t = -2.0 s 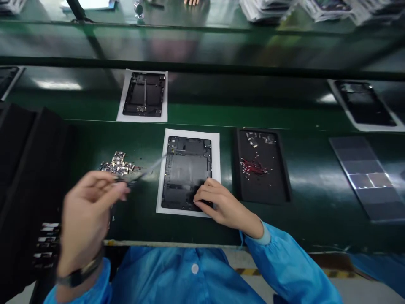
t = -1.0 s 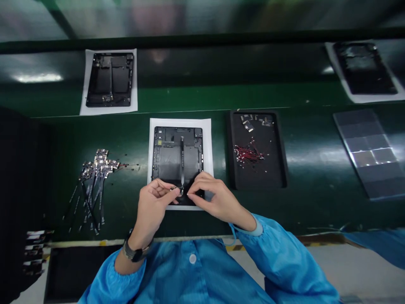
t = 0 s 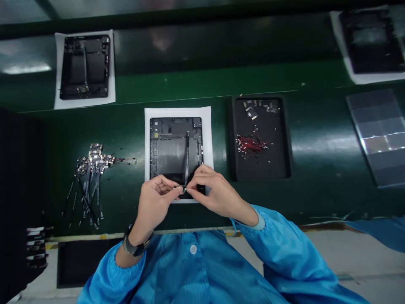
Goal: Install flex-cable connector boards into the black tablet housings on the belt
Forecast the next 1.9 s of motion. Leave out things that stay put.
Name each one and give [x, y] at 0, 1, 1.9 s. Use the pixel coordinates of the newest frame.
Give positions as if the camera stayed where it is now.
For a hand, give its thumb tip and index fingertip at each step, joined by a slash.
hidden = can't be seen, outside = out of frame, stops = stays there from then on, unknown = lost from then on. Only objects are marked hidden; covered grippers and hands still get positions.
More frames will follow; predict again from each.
connector board with flex cable: [186, 169] [190, 170] [173, 174]
left hand: [185, 187]/[177, 188] [186, 189]/[176, 189] [161, 119]/[160, 116]
right hand: [187, 188]/[188, 195] [185, 188]/[187, 195] [199, 171]/[193, 173]

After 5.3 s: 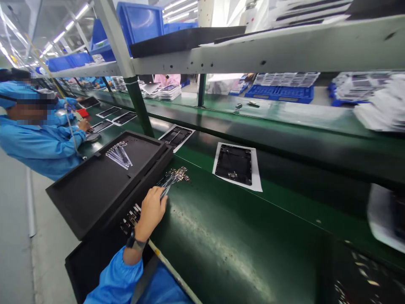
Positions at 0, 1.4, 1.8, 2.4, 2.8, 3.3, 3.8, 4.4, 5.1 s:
black tablet housing on white sheet: [394, 215] [243, 240] [239, 234] [239, 234] [239, 234] [239, 234] [239, 234] [239, 234] [235, 215]
connector board with flex cable: [168, 183] hidden [235, 236] [252, 264] [248, 265] [245, 262] [247, 266] [242, 257] [253, 169]

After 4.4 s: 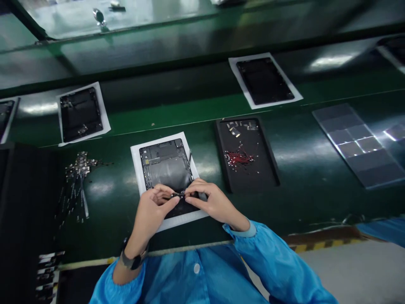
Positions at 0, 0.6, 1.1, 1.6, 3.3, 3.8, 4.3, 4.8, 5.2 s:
black tablet housing on white sheet: [167, 175] [164, 158] [164, 97] [48, 120] stops
connector board with flex cable: [187, 179] [55, 121] stops
large black foam tray: [14, 215] [14, 215] [14, 215] outside outside outside outside outside outside
panel of flex-cable connector boards: hidden hidden hidden hidden outside outside [142, 192] [155, 226] [157, 197]
left hand: [177, 196]/[171, 194] [154, 121]/[155, 123] [158, 65]/[155, 60] outside unknown
right hand: [184, 197]/[183, 199] [197, 182]/[190, 183] unknown

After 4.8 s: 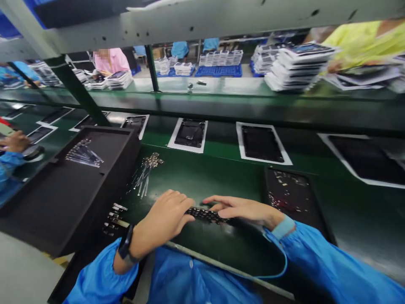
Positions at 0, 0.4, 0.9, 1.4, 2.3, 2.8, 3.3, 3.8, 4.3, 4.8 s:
panel of flex-cable connector boards: [206, 215] [202, 203] [202, 207] [202, 206] [202, 205] [189, 204] [194, 199] stops
strip of flex-cable connector boards: hidden hidden hidden hidden [203, 187] [178, 169] [173, 176] stops
left hand: [193, 216]/[194, 206] [191, 193]/[192, 191] [194, 192]/[194, 191] [197, 185]/[196, 189] [190, 186]/[195, 178] [189, 184]/[189, 170] [193, 208]/[198, 197] [193, 206]/[197, 196] [185, 209]/[190, 202] [194, 209]/[202, 208]
right hand: [216, 214]/[201, 203] [211, 195]/[211, 189] [207, 191]/[209, 193] [207, 183]/[207, 189] [237, 188]/[230, 188] unknown

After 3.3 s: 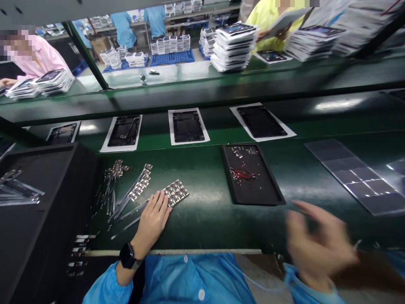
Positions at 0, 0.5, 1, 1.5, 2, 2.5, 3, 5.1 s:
black tablet housing on white sheet: [188, 126] [188, 126] [188, 126] [188, 126] [188, 126] [188, 126] [188, 126] [142, 135]
panel of flex-cable connector boards: [171, 196] [168, 195] [167, 199] [169, 198] [168, 197] [168, 198] [168, 199] [137, 185]
left hand: [168, 208]/[170, 196] [166, 207]/[168, 196] [160, 213]/[163, 204] [168, 209]/[176, 206] [171, 208]/[178, 203] [174, 206]/[182, 205] [160, 216]/[166, 211] [129, 140]/[123, 139]

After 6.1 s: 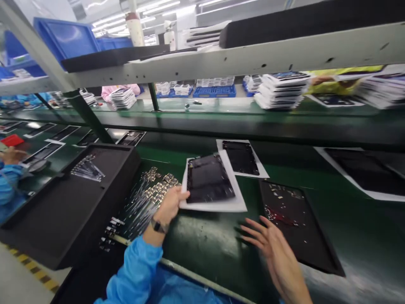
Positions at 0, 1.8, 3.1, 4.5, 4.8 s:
black tablet housing on white sheet: [209, 178] [214, 211] stops
right hand: [266, 221]/[250, 213] [234, 232]/[231, 237] [226, 244]/[227, 250] [229, 248]/[230, 256] [230, 249]/[230, 255]

